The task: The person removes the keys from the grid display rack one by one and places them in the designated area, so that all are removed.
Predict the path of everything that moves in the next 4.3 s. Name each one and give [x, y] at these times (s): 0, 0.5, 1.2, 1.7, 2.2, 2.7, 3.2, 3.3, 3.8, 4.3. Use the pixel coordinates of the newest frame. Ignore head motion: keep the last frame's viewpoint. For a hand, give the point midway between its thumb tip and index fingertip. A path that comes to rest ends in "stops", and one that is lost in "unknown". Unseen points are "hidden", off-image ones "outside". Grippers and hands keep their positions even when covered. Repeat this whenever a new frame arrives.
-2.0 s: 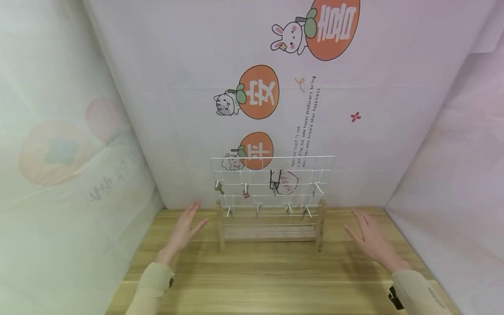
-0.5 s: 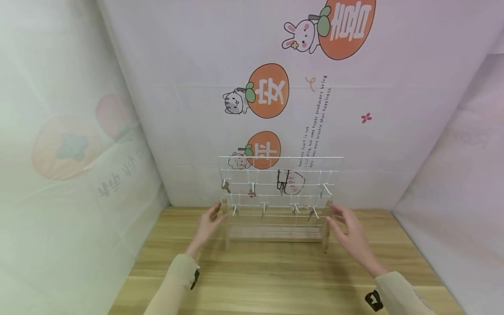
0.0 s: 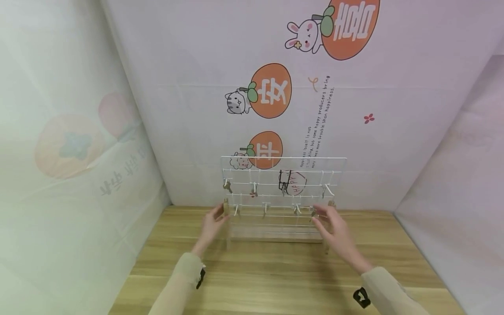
right hand: [318, 213] [299, 211] [278, 208] [264, 206] [252, 206] [241, 202] [235, 192] [234, 191] [232, 186] [232, 185]

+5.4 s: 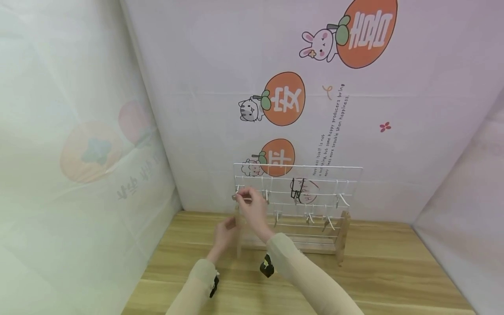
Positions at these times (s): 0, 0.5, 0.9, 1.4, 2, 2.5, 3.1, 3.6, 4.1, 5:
small silver key: [235, 197] [234, 200] [233, 202] [234, 208] [242, 222] [246, 238] [251, 252] [253, 262] [253, 271] [251, 272]
right hand: [242, 195] [242, 196] [242, 198] [244, 204] [251, 218] [254, 231] [259, 247] [261, 257] [261, 265] [259, 267]

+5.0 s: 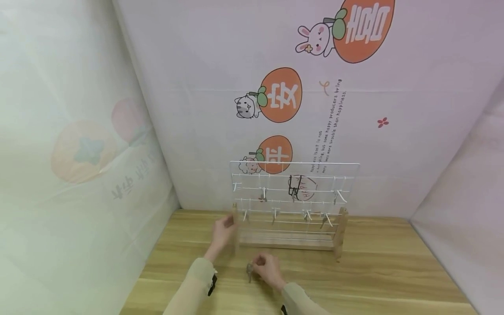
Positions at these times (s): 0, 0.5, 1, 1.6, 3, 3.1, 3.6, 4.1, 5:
right hand: [258, 265] [259, 266] [257, 265] [256, 265] [261, 257] [261, 256] [263, 249] [265, 235] [271, 205]

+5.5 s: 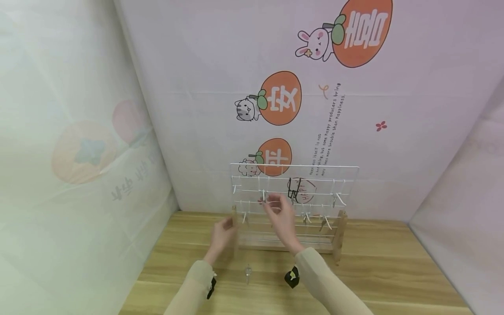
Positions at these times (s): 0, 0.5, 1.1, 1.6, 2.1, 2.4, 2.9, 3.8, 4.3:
small silver key: [264, 197] [264, 197] [262, 198] [262, 199] [261, 202] [260, 204] [261, 206] [261, 213] [263, 227]
right hand: [270, 200] [269, 198] [268, 197] [268, 196] [268, 199] [269, 201] [269, 200] [271, 206] [271, 221]

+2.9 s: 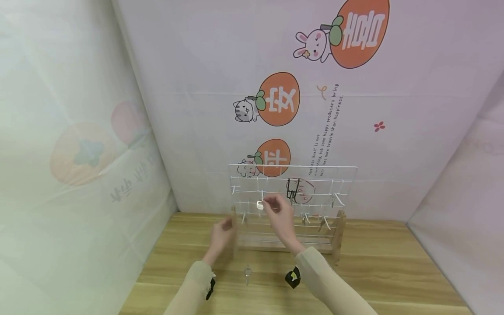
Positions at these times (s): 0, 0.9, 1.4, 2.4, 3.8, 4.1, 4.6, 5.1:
small silver key: [260, 207] [260, 213] [262, 227] [260, 259] [258, 274] stops
right hand: [268, 201] [269, 207] [270, 221] [268, 255] [266, 270] stops

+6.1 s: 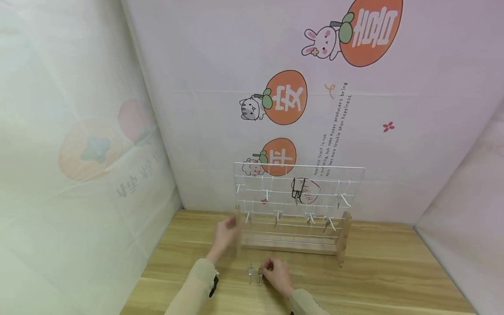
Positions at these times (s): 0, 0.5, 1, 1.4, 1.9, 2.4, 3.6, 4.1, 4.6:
right hand: [268, 270] [268, 269] [271, 268] [276, 265] [279, 259] [286, 246] [305, 203] [304, 197] [303, 196]

